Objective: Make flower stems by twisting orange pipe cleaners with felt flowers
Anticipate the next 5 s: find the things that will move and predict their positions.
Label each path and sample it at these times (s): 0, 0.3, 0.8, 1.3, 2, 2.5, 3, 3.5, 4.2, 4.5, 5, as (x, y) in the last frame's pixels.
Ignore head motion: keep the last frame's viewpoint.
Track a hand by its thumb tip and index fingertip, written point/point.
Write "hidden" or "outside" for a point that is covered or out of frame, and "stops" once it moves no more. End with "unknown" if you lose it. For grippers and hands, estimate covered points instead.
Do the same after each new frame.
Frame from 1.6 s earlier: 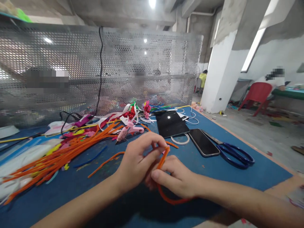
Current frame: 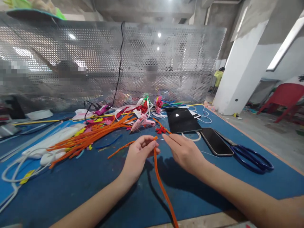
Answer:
long orange pipe cleaner: (160, 182) (150, 187) (156, 189) (154, 191) (149, 191) (144, 190) (205, 164) (180, 132) (180, 115) (219, 144) (219, 146)
thin metal wire: (162, 140) (161, 143) (160, 143) (197, 150) (162, 150) (200, 152) hidden hidden (185, 131) (188, 134) (192, 136)
left hand: (158, 142)/(156, 140) (157, 142)/(156, 141) (160, 144)/(159, 144) (160, 146)/(159, 149) (160, 152)/(162, 152) (159, 148)/(160, 151) (158, 143)/(157, 145) (156, 143)/(157, 145) (159, 151)/(159, 151) (161, 152)/(160, 149) (160, 152)/(163, 153)
right hand: (171, 144)/(161, 137) (169, 148)/(162, 140) (169, 149)/(159, 141) (167, 151)/(160, 145) (168, 155)/(166, 157) (165, 155)/(157, 155) (166, 158)/(162, 159) (172, 137)/(170, 137) (165, 143)/(164, 142) (165, 143)/(164, 145) (164, 147)/(162, 150)

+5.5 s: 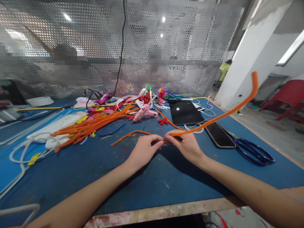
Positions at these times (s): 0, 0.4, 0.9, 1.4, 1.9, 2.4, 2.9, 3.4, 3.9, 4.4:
long orange pipe cleaner: (214, 120) (212, 117) (211, 153) (217, 151) (206, 137) (171, 118) (167, 109) (168, 141) (179, 116) (182, 121)
thin metal wire: (192, 125) (192, 125) (183, 117) (174, 110) (178, 117) (190, 124) (204, 131) (190, 125) (155, 121) (149, 128)
left hand: (163, 142)/(165, 146) (163, 141)/(166, 143) (159, 135)/(158, 134) (165, 135)/(164, 140) (166, 142)/(163, 145) (161, 141)/(158, 142) (165, 144)/(161, 145) (163, 143)/(164, 146) (156, 131)/(155, 136) (162, 140)/(161, 139)
right hand: (167, 137)/(165, 140) (168, 136)/(169, 134) (168, 135)/(169, 136) (166, 135)/(165, 135) (167, 132)/(169, 133) (164, 141)/(162, 137) (167, 136)/(168, 142) (168, 140)/(167, 140) (170, 138)/(168, 129) (167, 133)/(167, 136)

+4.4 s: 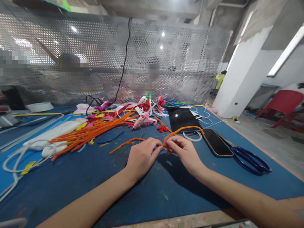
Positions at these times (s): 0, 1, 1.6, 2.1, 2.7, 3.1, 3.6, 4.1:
long orange pipe cleaner: (181, 129) (188, 124) (203, 169) (204, 173) (201, 185) (200, 182) stops
thin metal wire: (150, 136) (137, 153) (188, 132) (139, 146) (168, 136) (189, 129) (188, 136) (141, 141)
left hand: (162, 147)/(161, 147) (166, 153)/(166, 154) (167, 149)/(165, 154) (166, 149)/(165, 153) (162, 149)/(161, 152) (162, 150)/(158, 158) (164, 151)/(162, 152) (163, 151)/(158, 155)
right hand: (168, 141)/(167, 144) (170, 139)/(169, 142) (170, 152)/(168, 143) (166, 148)/(165, 148) (167, 146)/(170, 150) (165, 151)/(165, 151) (166, 148)/(170, 151) (166, 152)/(164, 152)

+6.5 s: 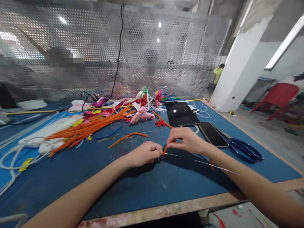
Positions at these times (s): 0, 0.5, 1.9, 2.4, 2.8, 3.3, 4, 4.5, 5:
long orange pipe cleaner: (167, 146) (174, 133) (159, 129) (162, 103) (200, 163) (189, 168) (150, 111) (184, 171) (165, 144)
thin metal wire: (178, 156) (165, 142) (188, 124) (188, 125) (193, 129) (194, 131) (191, 127) (193, 132) (198, 136)
left hand: (164, 155)/(156, 160) (157, 144)/(154, 152) (159, 144)/(156, 149) (160, 145)/(156, 150) (160, 147)/(160, 155) stops
right hand: (167, 149)/(168, 148) (176, 136)/(174, 134) (166, 137)/(168, 133) (166, 138)/(169, 134) (165, 143)/(165, 135) (165, 147)/(168, 143) (168, 136)/(167, 131) (166, 146)/(165, 137) (166, 146)/(164, 146)

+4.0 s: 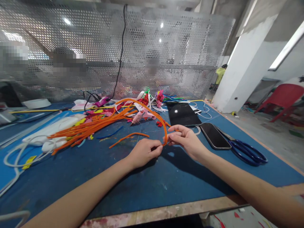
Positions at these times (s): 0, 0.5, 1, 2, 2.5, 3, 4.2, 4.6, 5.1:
long orange pipe cleaner: (151, 111) (185, 172) (166, 145) (158, 123) (155, 141) (138, 128) (130, 144) (127, 156) (130, 141)
thin metal wire: (192, 128) (195, 133) (200, 137) (135, 149) (150, 121) (140, 124) (137, 131) (137, 135) (135, 132)
left hand: (161, 148)/(158, 157) (161, 148)/(158, 157) (160, 148)/(159, 156) (168, 154)/(169, 159) (163, 143)/(160, 131) (164, 143)/(165, 146) (165, 147)/(166, 149) (165, 141)/(165, 145) (167, 152)/(169, 152)
right hand: (169, 136)/(169, 132) (167, 147)/(166, 138) (167, 146)/(165, 147) (165, 148)/(156, 137) (169, 138)/(158, 133) (166, 138)/(166, 155) (165, 151)/(165, 155) (168, 144)/(169, 147) (169, 148)/(170, 159)

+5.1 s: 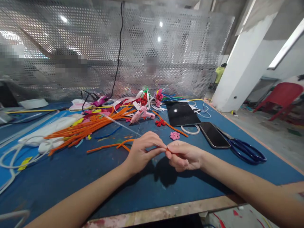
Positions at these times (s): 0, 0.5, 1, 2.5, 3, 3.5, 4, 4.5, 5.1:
long orange pipe cleaner: (127, 141) (127, 144) (125, 138) (173, 121) (169, 128) (128, 138) (156, 141) (156, 141) (159, 135)
thin metal wire: (133, 132) (144, 123) (146, 127) (140, 123) (130, 131) (133, 129) (135, 126) (130, 127) (145, 123)
left hand: (166, 152)/(167, 152) (164, 140)/(164, 144) (159, 143)/(164, 140) (165, 143)/(153, 139) (161, 148)/(162, 147) (163, 139)/(162, 142) (163, 143)/(162, 145) (163, 141)/(162, 143) (159, 134)/(158, 138)
right hand: (167, 148)/(169, 159) (165, 143)/(164, 153) (166, 143)/(171, 151) (164, 147)/(165, 152) (163, 150)/(164, 157) (168, 143)/(164, 145) (164, 146)/(162, 158) (163, 137)/(162, 152) (163, 137)/(160, 145)

